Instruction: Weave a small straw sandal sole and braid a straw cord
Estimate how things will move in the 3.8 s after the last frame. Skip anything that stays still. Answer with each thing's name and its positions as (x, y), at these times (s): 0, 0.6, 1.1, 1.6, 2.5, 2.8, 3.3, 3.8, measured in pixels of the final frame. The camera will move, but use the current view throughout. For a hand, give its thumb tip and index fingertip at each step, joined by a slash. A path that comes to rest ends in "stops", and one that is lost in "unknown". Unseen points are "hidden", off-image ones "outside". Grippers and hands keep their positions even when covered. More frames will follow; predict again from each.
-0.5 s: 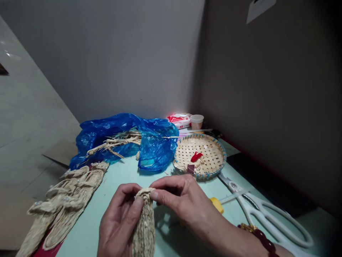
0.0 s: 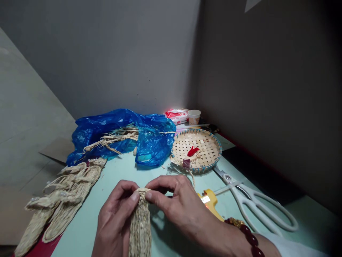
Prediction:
small woven straw sandal sole: (141, 226) (140, 230) (143, 212) (147, 209) (148, 210) (147, 213) (147, 214) (147, 220)
left hand: (141, 189)/(139, 188) (129, 174)/(136, 173) (137, 177)/(132, 187) (141, 177)/(133, 194) (138, 184)/(139, 188) (136, 183)/(130, 205) (143, 192)/(144, 181) (142, 192)/(155, 195)
right hand: (147, 191)/(138, 192) (146, 193)/(139, 199) (155, 171)/(150, 175) (157, 169)/(153, 175) (156, 173)/(153, 177) (155, 173)/(151, 178) (155, 174)/(152, 180) (154, 178)/(151, 184)

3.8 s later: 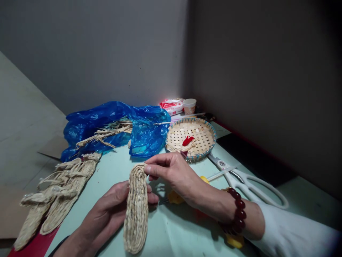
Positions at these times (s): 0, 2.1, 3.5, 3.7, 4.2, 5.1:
small woven straw sandal sole: (137, 209) (134, 212) (140, 226) (143, 225) (144, 216) (126, 213)
braided straw cord with purple clip: (183, 153) (179, 155) (176, 155) (175, 157) (173, 155) (175, 162)
left hand: (132, 182)/(146, 185) (134, 187)/(140, 183) (138, 182)/(138, 180) (138, 180)/(138, 174) (135, 178)/(137, 173) (135, 182)/(130, 180)
right hand: (143, 169)/(140, 174) (144, 173)/(136, 173) (143, 181)/(133, 184) (144, 180)/(133, 186) (142, 179)/(140, 179) (144, 201)/(142, 199)

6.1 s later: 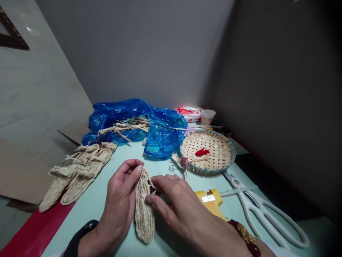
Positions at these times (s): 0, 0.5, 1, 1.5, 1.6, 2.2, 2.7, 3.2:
small woven straw sandal sole: (144, 206) (160, 196) (166, 185) (159, 187) (156, 186) (141, 194) (139, 199) (136, 213)
braided straw cord with purple clip: (183, 164) (181, 162) (179, 159) (176, 156) (175, 156) (167, 160) (152, 170) (162, 179)
left hand: (146, 165)/(141, 163) (134, 164)/(132, 162) (143, 174)/(140, 186) (144, 177)/(138, 191) (140, 174)/(136, 192) (140, 176)/(138, 172) (139, 175)/(140, 169) (143, 179)/(145, 169)
right hand: (153, 195)/(151, 194) (164, 178)/(162, 191) (168, 170)/(161, 176) (167, 176)/(155, 177) (167, 178)/(155, 177) (161, 187)/(148, 184) (169, 180)/(156, 182) (169, 183)/(169, 189)

